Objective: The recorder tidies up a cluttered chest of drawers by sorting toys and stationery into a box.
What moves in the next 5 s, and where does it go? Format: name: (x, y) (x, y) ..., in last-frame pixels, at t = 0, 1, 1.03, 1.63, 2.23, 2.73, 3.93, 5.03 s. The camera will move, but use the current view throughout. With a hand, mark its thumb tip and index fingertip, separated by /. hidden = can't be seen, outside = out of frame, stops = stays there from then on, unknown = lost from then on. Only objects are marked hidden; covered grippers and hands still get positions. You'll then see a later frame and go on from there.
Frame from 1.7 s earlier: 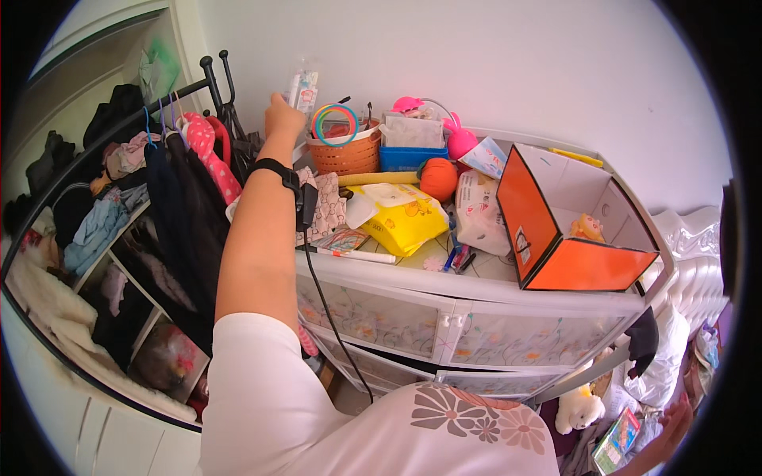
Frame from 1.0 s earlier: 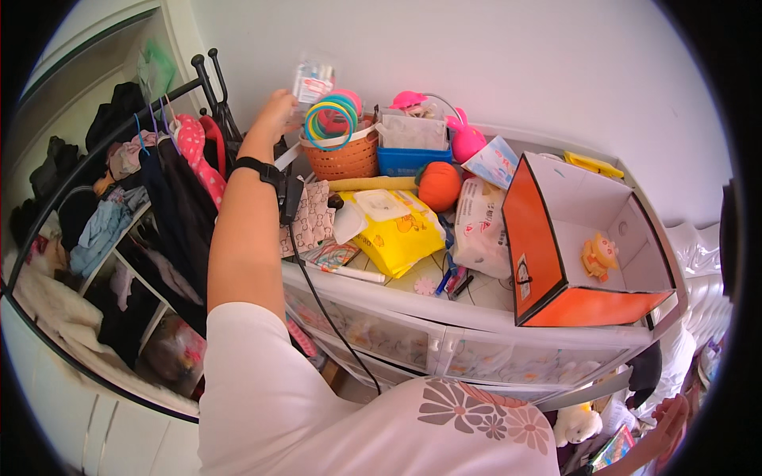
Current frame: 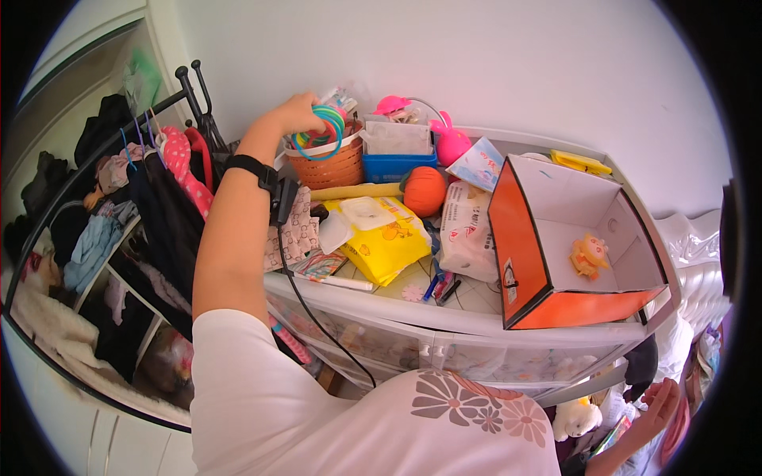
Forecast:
rainbow slinky: (319, 130) (331, 70) (339, 68) (579, 192) (592, 273) (594, 252) (613, 362) (659, 272)
orange cardboard box: (574, 244) (574, 244) (574, 244) (574, 244) (574, 244) (588, 246) (559, 350) (557, 348)
pink square frame: hidden hidden hidden (563, 200) (588, 284) (601, 266) hidden (533, 375)
left hand: (322, 127)/(318, 101) (319, 52)/(321, 54) (325, 48)/(329, 50) (591, 171)/(588, 166) (524, 329)/(553, 277) (517, 310)/(509, 298) (465, 432)/(481, 435) (458, 429)/(466, 429)
right hand: (669, 382)/(666, 376) (669, 389)/(667, 383) (670, 387)/(668, 382) (667, 359)/(664, 357) (667, 378)/(665, 378) (683, 370)/(681, 369) (634, 335)/(622, 324) (690, 232)/(687, 245)

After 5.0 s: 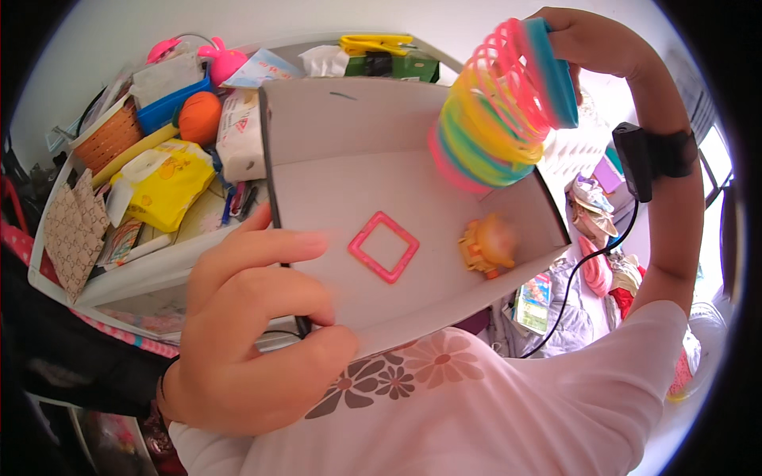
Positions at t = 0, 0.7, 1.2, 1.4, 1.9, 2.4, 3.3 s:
rainbow slinky: (500, 113) (519, 124) (470, 153) (462, 170) (456, 198) (490, 182) (556, 304)
orange cardboard box: (405, 214) (413, 208) (407, 209) (406, 209) (402, 212) (449, 211) (536, 295)
pink square frame: (383, 246) (387, 248) (383, 249) (387, 248) (390, 243) (413, 263) (515, 310)
left hand: (334, 352)/(335, 348) (341, 349)/(335, 342) (337, 347)/(327, 340) (339, 341)/(329, 330) (329, 351)/(348, 337) (349, 345)/(367, 332) (515, 407)/(557, 409)
right hand: (527, 57)/(526, 73) outside (480, 106)/(502, 113) (473, 127)/(493, 115) (507, 226)/(482, 203) (582, 181)/(570, 151) (625, 297)/(597, 290)

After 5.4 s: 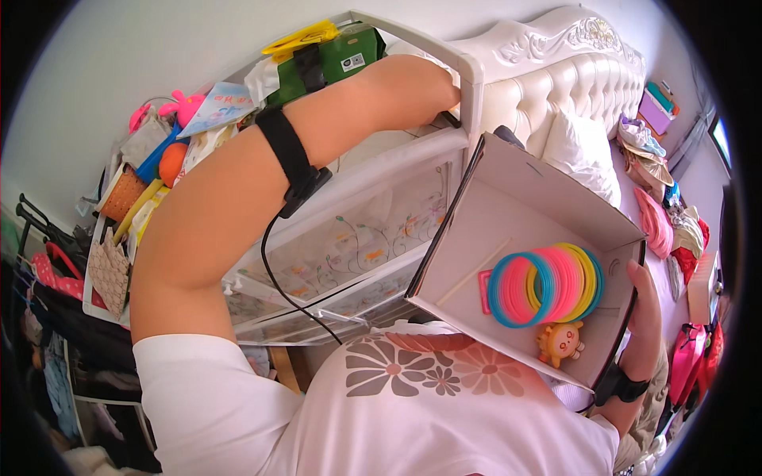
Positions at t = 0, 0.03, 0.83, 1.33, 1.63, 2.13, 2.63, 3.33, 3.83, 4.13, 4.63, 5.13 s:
rainbow slinky: (544, 286) (544, 285) (538, 276) (546, 285) (541, 286) (507, 314) (493, 334) (496, 323) (511, 311) (522, 314) (515, 303) (513, 300)
orange cardboard box: (532, 268) (532, 267) (525, 263) (537, 258) (533, 260) (500, 286) (488, 310) (491, 296) (508, 286) (518, 286) (509, 277) (506, 274)
thin white stick: (474, 273) (473, 272) (453, 260) (433, 278) hidden hidden hidden hidden hidden hidden hidden hidden
orange comb with black handle: hidden hidden (490, 90) (496, 270) (477, 278) (427, 311) (406, 327) (412, 322) (434, 309) (449, 303) (445, 297) (442, 291)
white marker with black cap: hidden hidden hidden hidden (254, 151) (283, 72) (334, 229) (428, 277) (446, 269) (463, 268) (452, 264) (453, 260)
white tissue pack: (194, 183) (194, 183) (194, 183) (194, 183) (194, 183) (194, 183) (194, 183) (218, 164) (258, 70) (337, 120) stops
light blue booklet: (219, 108) (219, 108) (219, 108) (219, 108) (219, 108) (219, 108) (219, 108) (219, 108) (219, 108) (219, 108) (224, 89) (321, 88)
left hand: (432, 105)/(446, 102) (433, 105)/(447, 101) (500, 102)/(499, 89) (324, 160)/(344, 123) (239, 169)/(247, 137) (266, 98)/(272, 79) (291, 194)/(315, 164) (204, 173)/(201, 163) (265, 39)/(253, 25) (298, 104)/(289, 96) (199, 112)/(199, 94) (288, 120)/(303, 87)
right hand: (630, 263)/(614, 247) (630, 261)/(614, 246) (627, 244)/(609, 234) (631, 262)/(611, 251) (629, 270)/(608, 261) (603, 294)/(578, 283) (601, 335)/(584, 315) (600, 319)/(578, 300) (609, 302)/(588, 288) (613, 310)/(590, 295) (609, 291)/(589, 281) (603, 287)/(582, 277)

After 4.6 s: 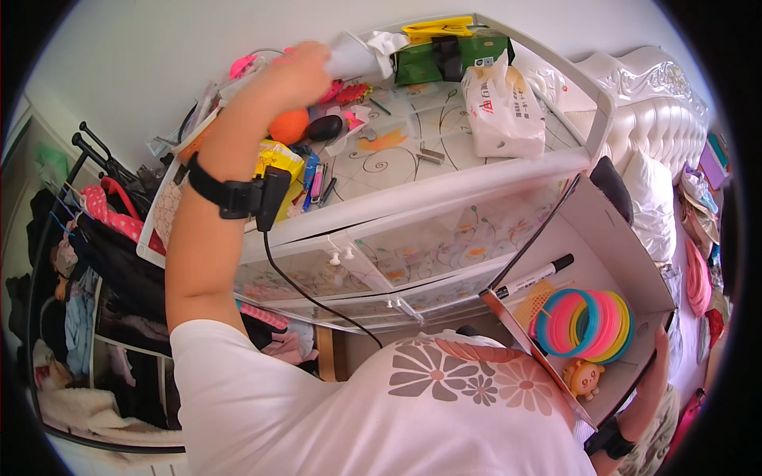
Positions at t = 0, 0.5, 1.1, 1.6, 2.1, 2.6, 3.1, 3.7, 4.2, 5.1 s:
light blue booklet: (351, 57) (490, 81) (454, 110) stops
red and yellow toy house: (350, 94) hidden hidden (372, 100) (368, 104) (369, 96) (484, 46) (539, 309) stops
small pink toy: (354, 119) (354, 119) (354, 119) (354, 119) (354, 119) (354, 119) (354, 119) (348, 131) (343, 140) (483, 109)
left hand: (323, 73)/(321, 56) (460, 102)/(478, 76) (361, 103)/(377, 82) (369, 112)/(365, 80) (364, 105)/(357, 85) (373, 112)/(361, 104) (504, 99)/(503, 47) (350, 132)/(364, 116) (333, 142)/(342, 127) (439, 87)/(437, 78)

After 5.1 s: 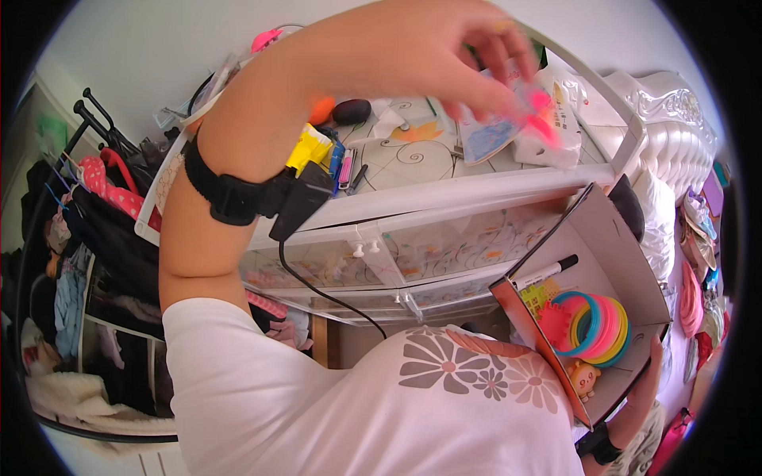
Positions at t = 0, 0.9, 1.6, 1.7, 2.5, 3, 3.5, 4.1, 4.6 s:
rainbow slinky: (589, 327) (590, 324) (589, 326) (589, 326) (590, 325) (580, 333) (557, 354) (523, 372) (526, 365)
orange cardboard box: (586, 303) (586, 302) (586, 302) (586, 302) (585, 300) (573, 309) (553, 329) (517, 346) (524, 341)
white marker with black cap: (544, 273) (544, 270) (545, 269) (546, 269) (546, 272) (531, 281) (510, 297) (471, 313) (476, 308)
red and yellow toy house: (547, 312) (547, 311) (548, 309) (548, 309) (549, 307) (536, 316) (511, 334) (471, 349) (486, 349)
small pink toy: (539, 115) hidden hidden hidden hidden hidden hidden (494, 406) hidden
small gray piece: (402, 126) (395, 123) (395, 126) (395, 118) (574, 317) (562, 328) (539, 345) (504, 362) hidden
bunch of pens: (346, 171) (346, 171) (346, 171) (346, 171) hidden hidden (386, 134) (445, 210) (480, 353)
left hand: (501, 86)/(494, 75) (385, 123)/(390, 110) (379, 130)/(385, 115) (385, 122)/(387, 106) (359, 176)/(363, 146) (360, 153)/(380, 143) (366, 146)/(375, 141) (428, 213)/(437, 209) (352, 181)/(359, 162)
right hand: (659, 335)/(640, 322) (657, 335)/(639, 320) (656, 337)/(637, 323) (656, 337)/(639, 323) (657, 337)/(642, 323) (647, 343)/(635, 330) (628, 369)/(618, 351) (600, 393)/(595, 372) (600, 378)/(589, 365)

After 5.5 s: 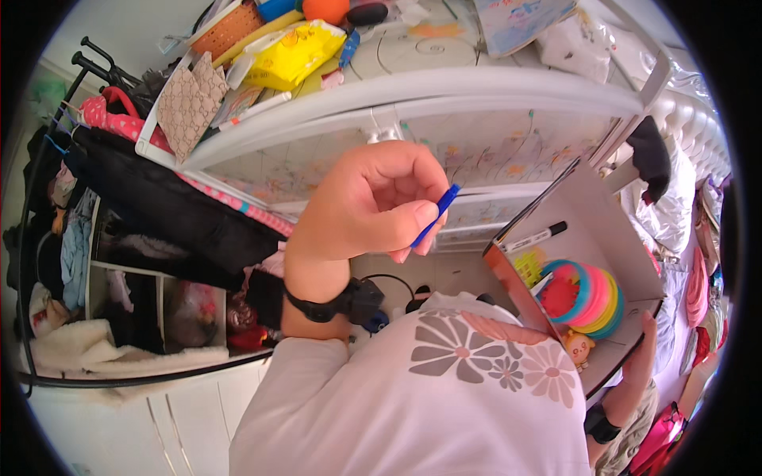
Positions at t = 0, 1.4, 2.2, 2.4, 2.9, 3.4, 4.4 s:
rainbow slinky: (582, 296) (548, 337) (447, 316) (463, 322) (459, 325) (468, 323) (562, 292)
orange cardboard box: (576, 274) (548, 325) (452, 327) (462, 330) (454, 333) (466, 336) (569, 299)
white marker with black cap: (536, 238) (533, 284) (477, 303) (468, 305) (462, 309) hidden hidden
red and yellow toy house: (547, 282) (526, 317) (442, 302) (453, 305) (448, 309) (451, 306) (523, 282)
bunch of pens: (541, 284) (522, 318) hidden hidden hidden hidden hidden
blue pen: (436, 214) (411, 245) (446, 268) (445, 269) (440, 274) (432, 283) hidden
small black pen cap: hidden (453, 272) (453, 272) (452, 272) (426, 279) (446, 282) (452, 222)
left hand: (429, 209)/(435, 199) (419, 247)/(428, 241) (453, 272)/(448, 270) (453, 271)/(450, 267) (432, 277)/(425, 280) (450, 284)/(453, 286) (470, 216)/(457, 243)
right hand: (649, 314)/(636, 300) (588, 376)/(585, 376) (456, 358)/(473, 348) (467, 361)/(484, 352) (465, 363)/(477, 359) (478, 372)/(486, 368) (617, 347)/(618, 324)

